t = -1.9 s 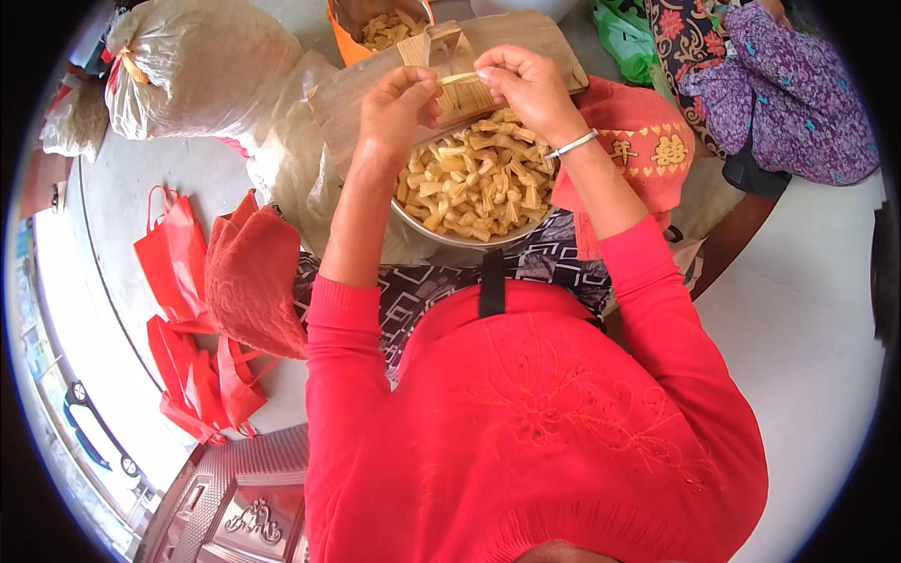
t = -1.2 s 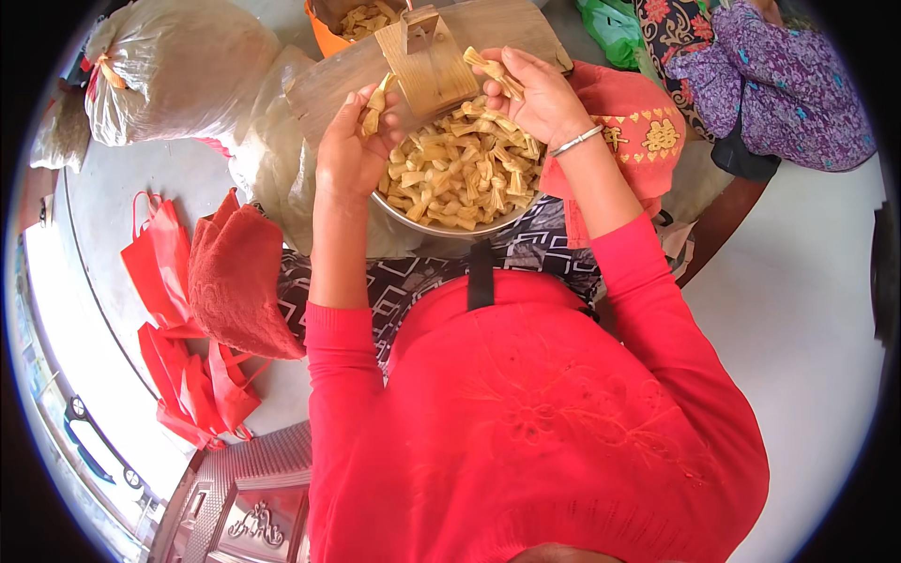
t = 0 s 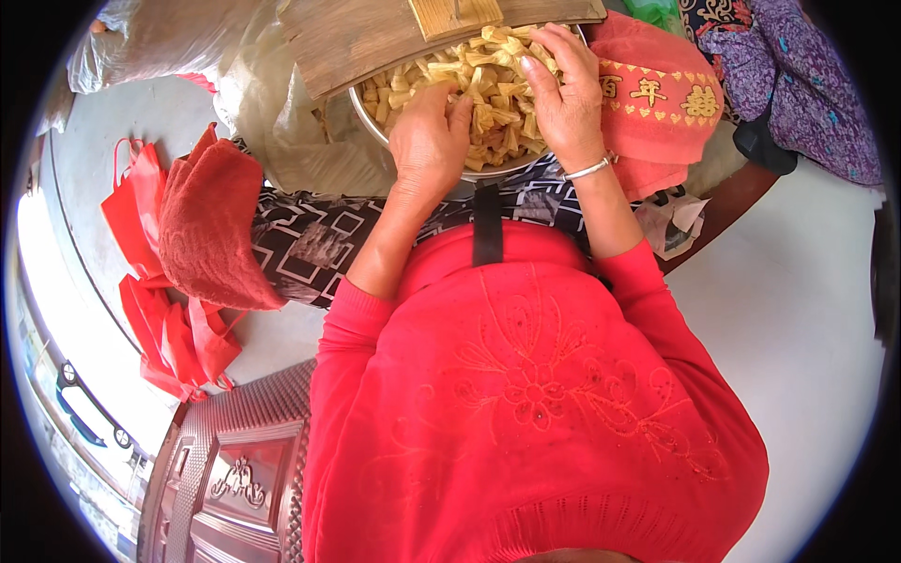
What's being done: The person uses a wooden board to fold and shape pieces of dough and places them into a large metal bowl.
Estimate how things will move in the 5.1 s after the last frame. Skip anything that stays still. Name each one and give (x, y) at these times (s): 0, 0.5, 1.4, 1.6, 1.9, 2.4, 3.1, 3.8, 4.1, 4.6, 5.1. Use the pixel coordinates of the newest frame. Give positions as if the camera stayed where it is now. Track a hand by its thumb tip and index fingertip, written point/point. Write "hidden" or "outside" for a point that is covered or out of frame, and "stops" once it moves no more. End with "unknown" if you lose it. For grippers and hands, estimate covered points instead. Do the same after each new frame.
yellow knotted dough piece: hidden (485, 111) (485, 153) (451, 160) (458, 150) (469, 153) (485, 158) (473, 145) (478, 139) (475, 145) (469, 143)
left hand: (466, 103)/(452, 90) (473, 139)/(469, 119) (490, 181)/(472, 188) (399, 138)/(412, 154) (469, 158)/(461, 129) (495, 204)/(494, 188) (509, 461)/(542, 446) (457, 161)/(458, 135) (450, 154)/(449, 141) (457, 160)/(451, 143) (456, 153)/(457, 144)
right hand: (529, 61)/(538, 36) (489, 127)/(495, 95) (497, 118)/(482, 137) (481, 130)/(474, 136) (477, 137)/(466, 142) (522, 167)/(496, 173) (492, 163)/(485, 167) (497, 149)/(486, 133) (511, 135)/(507, 117) (488, 157)/(481, 124) (495, 145)/(481, 136)

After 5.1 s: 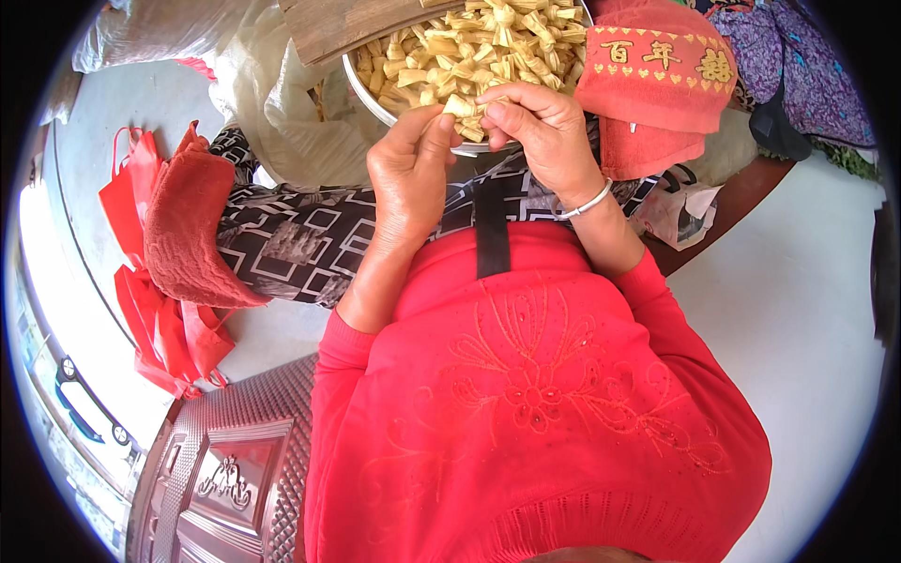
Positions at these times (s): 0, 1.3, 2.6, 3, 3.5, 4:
yellow knotted dough piece: (463, 110) (514, 74) hidden hidden hidden hidden
long yellow dough strip: hidden hidden hidden (313, 106) (313, 98) (446, 173)
left hand: (448, 120)/(451, 112) (304, 113)/(310, 102) (312, 106)/(295, 104) (325, 117)/(311, 118) (327, 123)/(317, 113) (547, 311)/(527, 280)
right hand: (491, 109)/(475, 102) (511, 77)/(512, 50) (521, 60)/(519, 44) (514, 57)/(514, 43) (508, 66)/(511, 40) (491, 242)/(492, 216)

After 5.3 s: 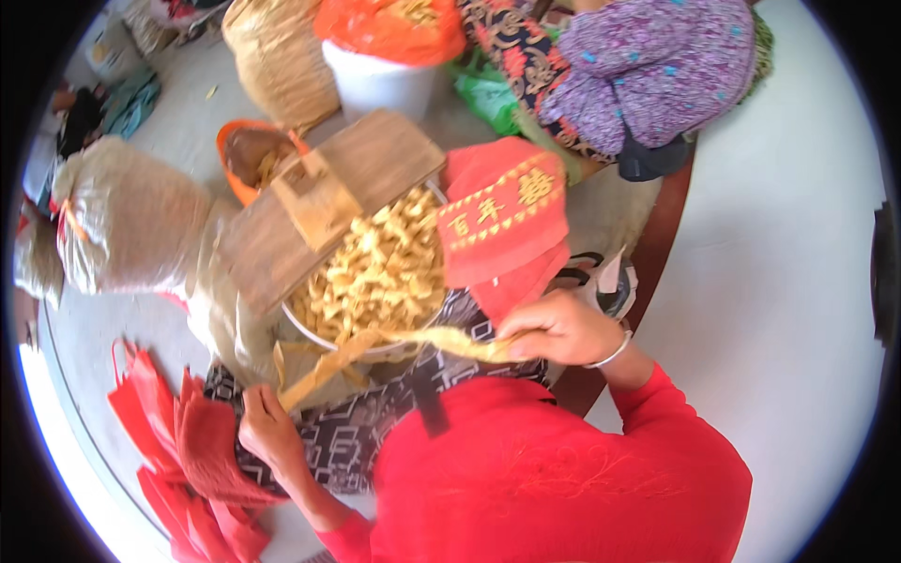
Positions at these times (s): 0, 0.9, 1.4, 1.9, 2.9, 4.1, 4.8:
long yellow dough strip: (394, 338) (402, 349) (406, 354) (456, 308) (454, 364) (430, 306) (419, 307)
left hand: (263, 386)/(265, 393) (376, 372)/(377, 361) (328, 356)/(324, 370) (279, 361)/(275, 372) (552, 507)/(514, 503) (402, 330)/(401, 321) (402, 340)/(405, 327)
right hand: (514, 351)/(502, 343) (397, 391)/(396, 378) (495, 354)/(479, 341) (611, 248)/(605, 241) (476, 325)/(469, 325) (466, 297)/(455, 277) (448, 305)/(441, 284)

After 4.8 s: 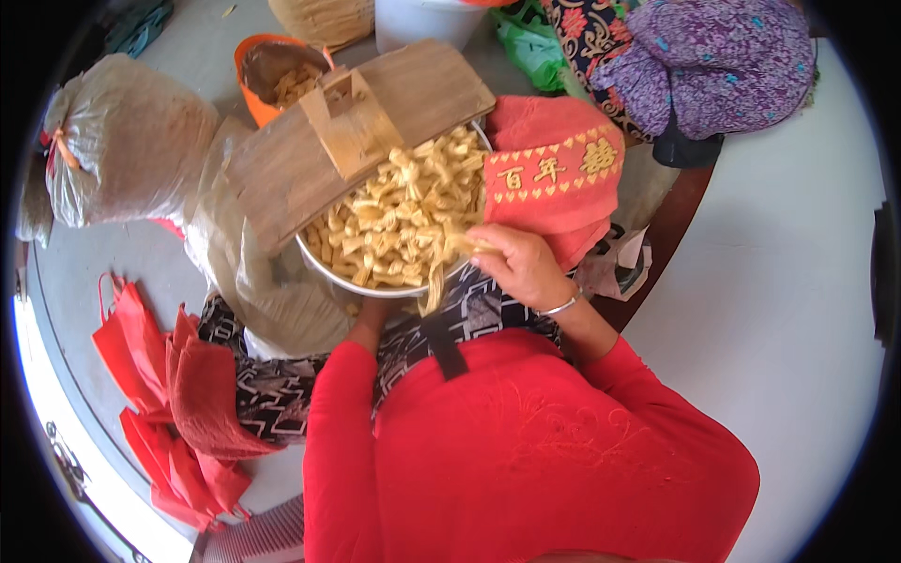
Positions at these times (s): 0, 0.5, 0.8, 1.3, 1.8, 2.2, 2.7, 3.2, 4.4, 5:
long yellow dough strip: (448, 256) (449, 263) (433, 251) (414, 275) hidden hidden hidden (397, 315) (431, 257) (425, 249)
short yellow dough piece: hidden (327, 321) (332, 228) hidden hidden hidden hidden hidden hidden hidden
left hand: (409, 283)/(413, 270) (338, 335)/(334, 339) (351, 258)/(343, 241) (401, 238)/(394, 199) (374, 269)/(358, 236) (373, 247)/(361, 222) (405, 248)/(419, 242) (342, 304)/(346, 303) (413, 280)/(418, 281) (423, 278)/(419, 281)
right hand: (479, 258)/(473, 234) (478, 267)/(470, 246) (443, 219)/(442, 185) (403, 215)/(395, 188) (385, 243)/(366, 224) (376, 232)/(365, 210) (403, 238)/(391, 200) (471, 318)/(477, 308) (471, 254)/(482, 243) (439, 240)/(446, 243)

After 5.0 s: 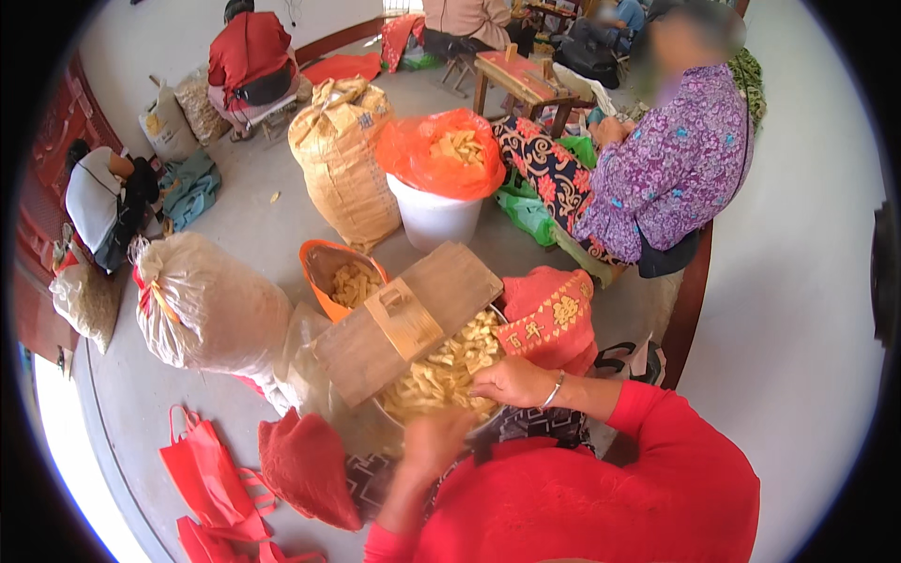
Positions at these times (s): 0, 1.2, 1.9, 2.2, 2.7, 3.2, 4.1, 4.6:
long yellow dough strip: (467, 398) (464, 388) (460, 374) (459, 380) (453, 383) (446, 368) (395, 334) (454, 377)
yellow knotted dough piece: hidden hidden hidden hidden hidden hidden (443, 327) (439, 360)
left hand: (468, 416)/(466, 419) (451, 399)/(451, 383) (465, 384)/(455, 379) (449, 380)/(465, 388) (446, 399)/(442, 397) (438, 372)/(446, 384) (387, 336)/(383, 336) (447, 381)/(453, 389)
right hand: (476, 391)/(483, 393) (461, 390)/(470, 396) (466, 384)/(459, 378) (461, 369)/(456, 366) (462, 358)/(454, 344) (460, 353)/(455, 353) (447, 322)/(445, 322) (443, 352)/(460, 353)

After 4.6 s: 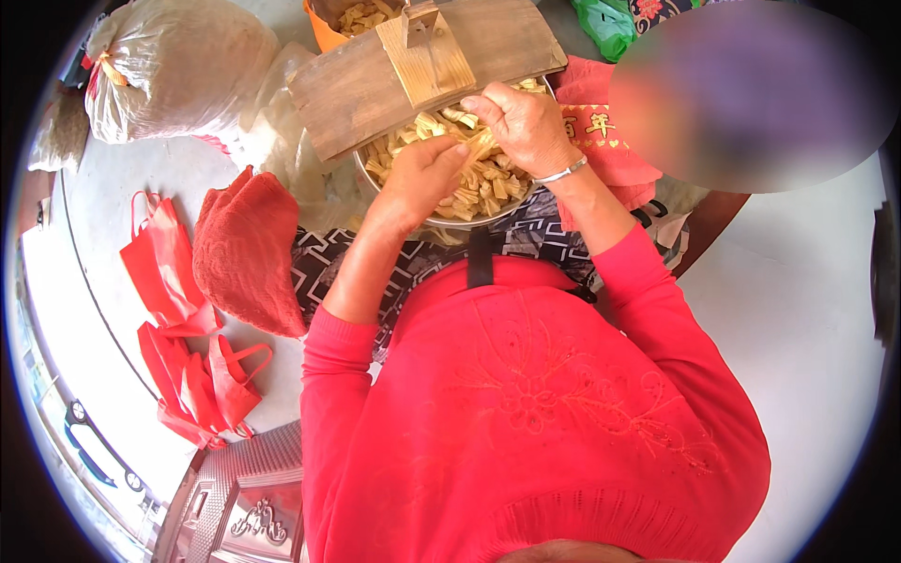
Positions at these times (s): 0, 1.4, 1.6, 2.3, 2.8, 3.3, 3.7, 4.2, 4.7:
long yellow dough strip: (476, 144) (477, 152) (472, 158) (472, 164) (460, 149) (473, 156) (461, 154) (471, 136) (433, 73)
left hand: (465, 146)/(468, 160) (459, 162)/(463, 132) (472, 177)/(464, 141) (462, 183)/(476, 191) (446, 169)/(447, 155) (480, 178)/(472, 184) (440, 155)/(446, 178) (450, 135)/(457, 152) (404, 71)/(405, 80)
right hand: (471, 105)/(493, 115) (473, 147)/(454, 158) (472, 152)/(455, 155) (484, 121)/(476, 116) (484, 156)/(483, 141) (485, 157)/(470, 144) (498, 136)/(473, 121) (491, 124)/(483, 124) (463, 63)/(460, 65)

